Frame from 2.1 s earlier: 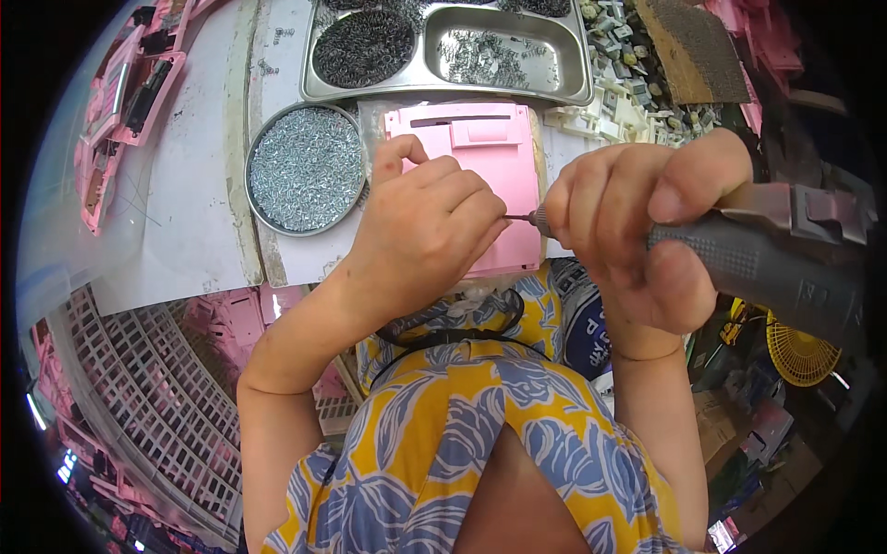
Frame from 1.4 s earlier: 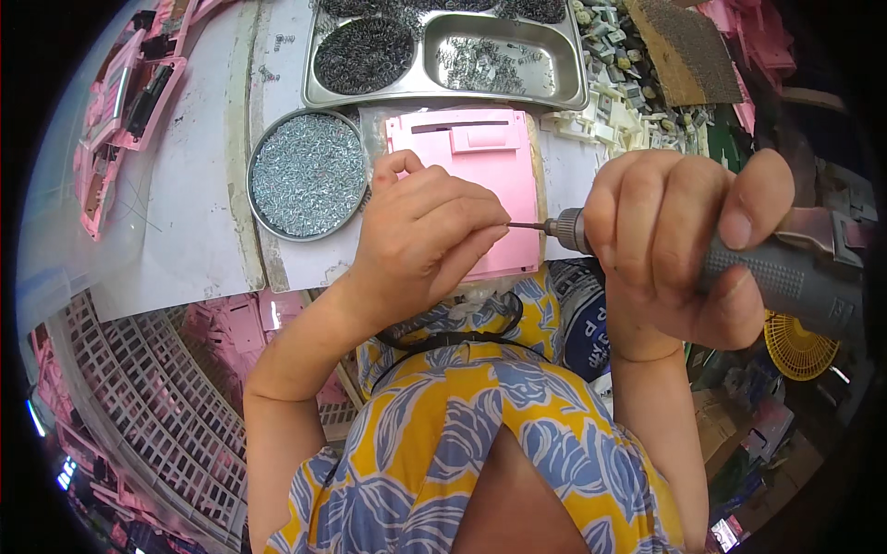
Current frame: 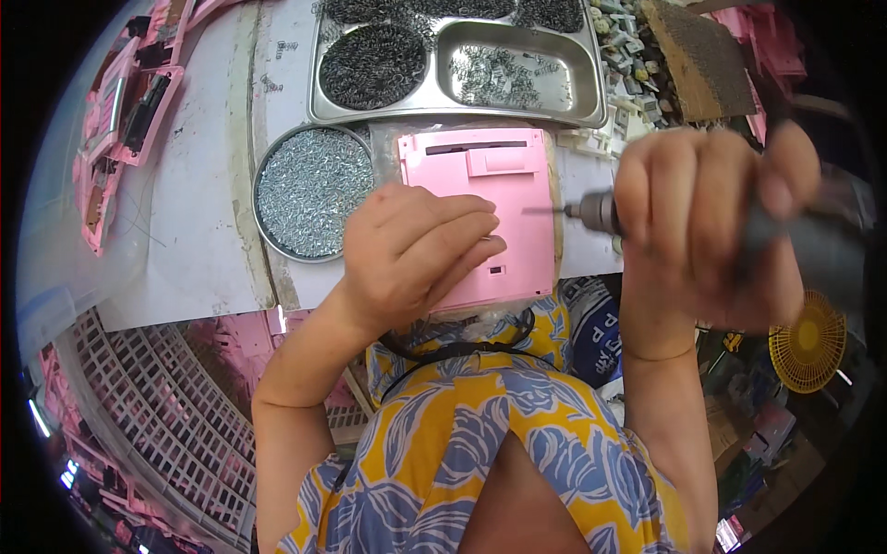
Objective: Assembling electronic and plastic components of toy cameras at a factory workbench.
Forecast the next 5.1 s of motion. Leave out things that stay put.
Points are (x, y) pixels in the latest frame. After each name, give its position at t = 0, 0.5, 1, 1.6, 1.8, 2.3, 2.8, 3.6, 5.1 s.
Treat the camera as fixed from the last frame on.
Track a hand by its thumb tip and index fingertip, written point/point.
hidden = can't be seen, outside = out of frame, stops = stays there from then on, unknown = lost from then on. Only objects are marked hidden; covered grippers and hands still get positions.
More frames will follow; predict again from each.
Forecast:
gray electric screwdriver: (748, 233) (747, 287) (715, 121) (737, 218) (700, 243) (575, 92) (599, 86) (501, 22) (424, 332)
left hand: (481, 240)/(487, 220) (501, 259)/(493, 245) (477, 204)/(450, 216) (489, 208)/(488, 200) (474, 219)/(471, 214) (336, 204)/(327, 195) (411, 250)/(395, 249) (400, 268)/(402, 249) (419, 256)/(413, 240)
right hand: (778, 262)/(781, 199) (765, 317)/(769, 237) (631, 104)/(634, 79) (741, 257)/(734, 164) (648, 264)/(644, 161) (556, 98)/(474, 36) (598, 86)/(519, 19) (374, 106)/(391, 77) (434, 334)/(369, 245)

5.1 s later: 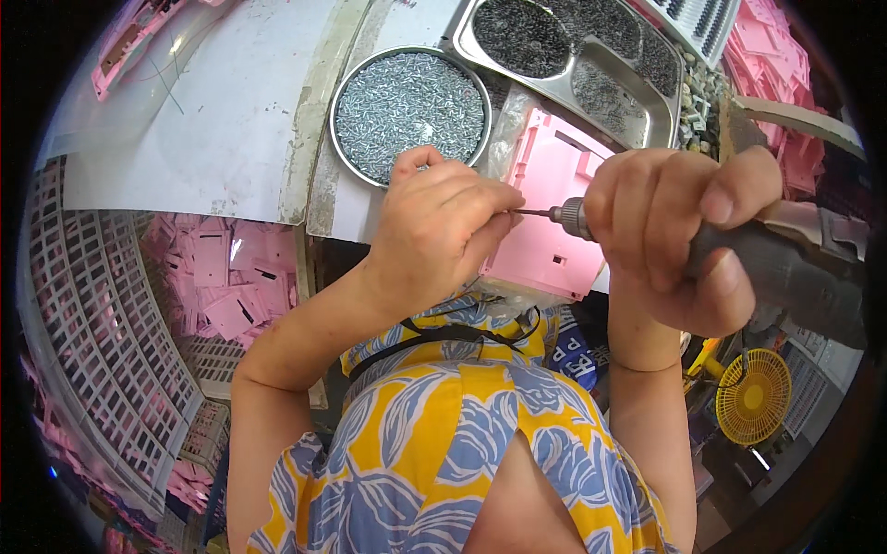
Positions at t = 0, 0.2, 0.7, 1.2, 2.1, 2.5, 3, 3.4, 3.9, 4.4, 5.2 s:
gray electric screwdriver: (735, 263) (732, 272) (735, 266) (706, 177) (720, 355) (692, 338) (661, 350) (761, 402) (785, 370) (794, 221) hidden
closed pink toy casing: (552, 201) (552, 201) (552, 201) (552, 201) (552, 201) (552, 201) (552, 201) (561, 224) (242, 275) hidden hidden
left hand: (504, 221)/(514, 203) (510, 226)/(519, 213) (522, 223)/(524, 208) (425, 144)/(419, 130) (489, 271)/(498, 258) (499, 281)/(490, 262) (463, 311)/(454, 303) (611, 175)/(614, 158) (230, 310)/(230, 292) unknown
right hand: (722, 269)/(719, 196) (707, 285)/(706, 205) (722, 294)/(726, 217) (610, 159)/(618, 123) (707, 386)/(720, 323) (651, 354)/(659, 289) (524, 338)/(565, 303) (728, 435)/(756, 369) (795, 407)/(813, 364) (756, 247)/(790, 162) (625, 229)/(592, 193)

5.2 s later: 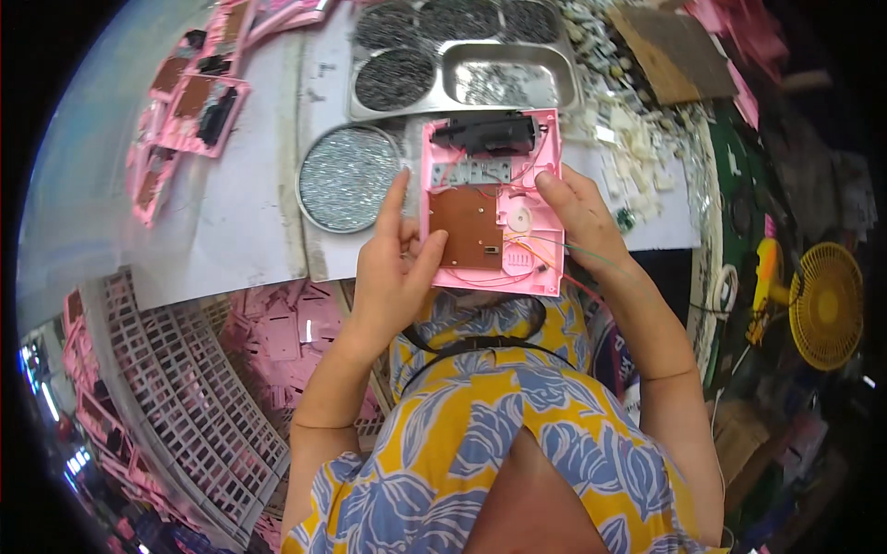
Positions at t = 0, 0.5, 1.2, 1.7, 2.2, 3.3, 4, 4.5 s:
left hand: (441, 233)/(423, 185) (439, 232)/(436, 216) (494, 260)/(495, 251) (490, 266)/(495, 255) (503, 228)/(501, 218) (518, 246)/(535, 213) (421, 265)/(413, 267) (448, 287)/(447, 269)
right hand: (533, 179)/(507, 166) (525, 187)/(557, 194) (541, 267)/(547, 262) (534, 270)/(542, 265) (559, 267)/(555, 218) (583, 274)/(587, 261) (484, 291)/(473, 269) (460, 289)/(457, 267)

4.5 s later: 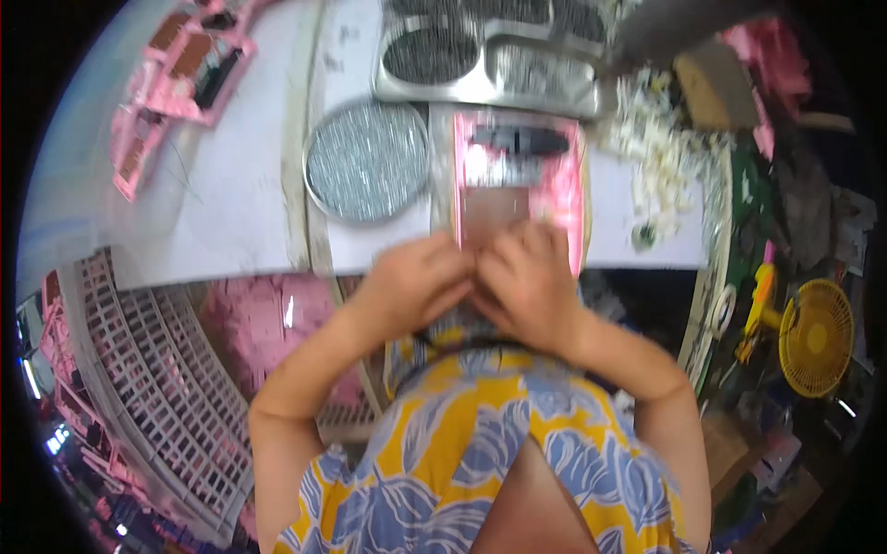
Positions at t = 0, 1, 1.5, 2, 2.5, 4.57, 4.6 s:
small round black speaker: hidden hidden (711, 28) (543, 248) stops
left hand: (465, 287)/(467, 269) (466, 305)/(471, 291) (462, 289)/(469, 271) (458, 288)/(466, 269) (455, 287)/(459, 270) (532, 230)/(531, 226) (533, 234)/(533, 230)
right hand: (477, 290)/(478, 268) outside (717, 25)/(713, 7) (548, 264)/(557, 252) (587, 208)/(597, 190) (632, 239)/(635, 212) (621, 240)/(625, 213)

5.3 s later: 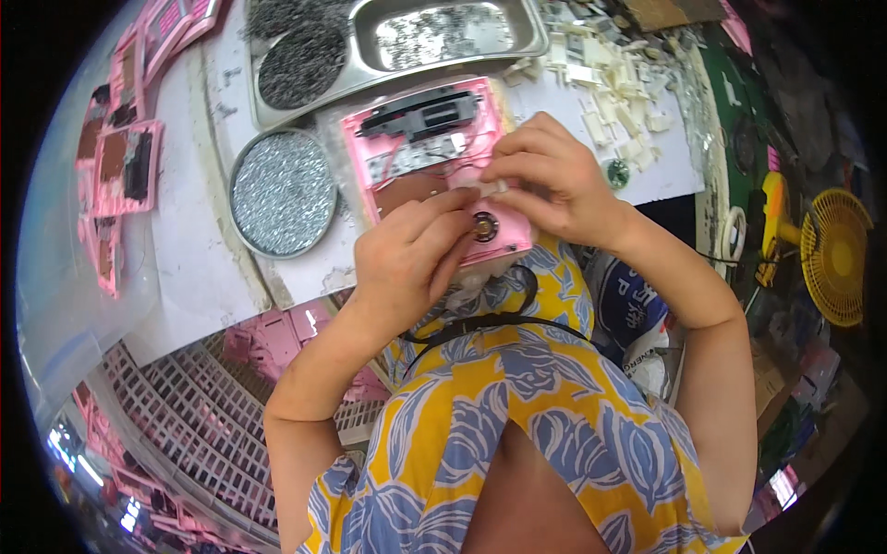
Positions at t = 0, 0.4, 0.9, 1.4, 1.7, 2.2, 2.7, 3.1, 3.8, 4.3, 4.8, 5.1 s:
small gray motor: hidden hidden hidden (644, 145) (693, 127) (700, 139) (667, 154) (621, 169) (546, 215) (544, 227) (528, 255) (538, 237)
tiny white plastic cam: hidden hidden hidden hidden hidden hidden hidden (533, 154) (531, 238) (526, 248) (519, 252) (526, 241)
left hand: (467, 234)/(468, 220) (457, 236)/(459, 221) (482, 203)/(480, 171) (626, 127)/(617, 137) (647, 37)/(629, 29) outside outside (518, 166)/(527, 143) (518, 243)/(502, 202) (510, 248)/(523, 236) (505, 260)/(501, 246) (503, 246)/(494, 217)
right hand: (502, 198)/(490, 176) (627, 78)/(622, 60) (651, 92)/(655, 76) (619, 164)/(636, 126) (680, 150)/(686, 102) (686, 159)/(692, 117) (660, 179)/(660, 136) (626, 186)/(614, 149) (545, 242)/(523, 182) (540, 256)/(540, 207) (533, 270)/(534, 245) (546, 252)/(548, 228)

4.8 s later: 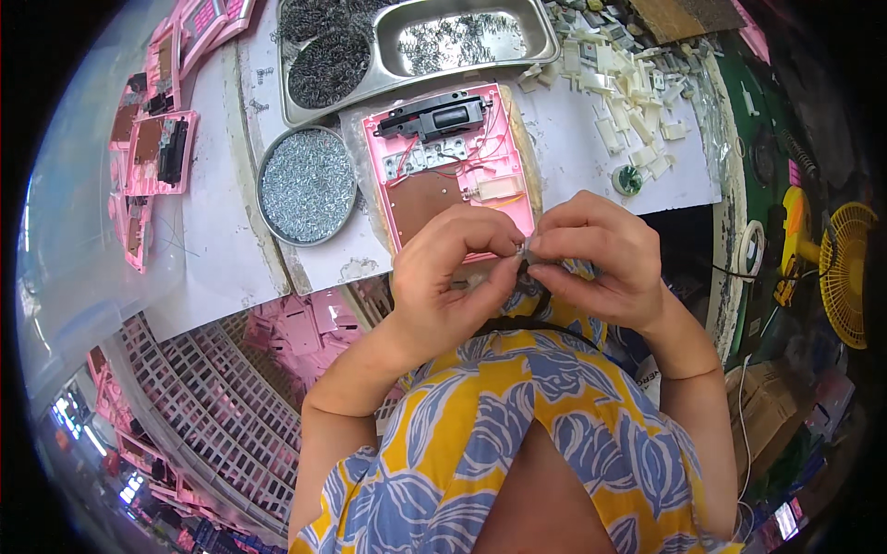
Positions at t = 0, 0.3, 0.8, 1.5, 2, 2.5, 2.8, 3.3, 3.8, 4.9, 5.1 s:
small gray motor: (529, 251) (540, 235) (569, 214) (506, 160) (492, 145) hidden hidden hidden (491, 147) stops
tiny white plastic cam: (523, 249) (531, 239) (554, 215) (487, 161) (473, 148) hidden hidden hidden hidden hidden hidden
left hand: (511, 257)/(506, 243) (510, 244)/(501, 215) (493, 157)/(473, 145) (433, 174)/(426, 163) (447, 151)/(440, 138) (464, 192)/(447, 152) (443, 171)/(441, 158) (429, 167)/(427, 153) (396, 191)/(381, 170) (449, 167)/(451, 167) (470, 168)/(467, 167)
right hand: (537, 268)/(536, 241) (551, 251)/(551, 226) (578, 229)/(579, 207) (518, 167)/(513, 136) (504, 151)/(501, 128) (475, 157)/(461, 146) (484, 154)/(468, 137) (477, 159)/(476, 145) (500, 170)/(498, 160) (789, 183)/(790, 183) (813, 175)/(815, 181)

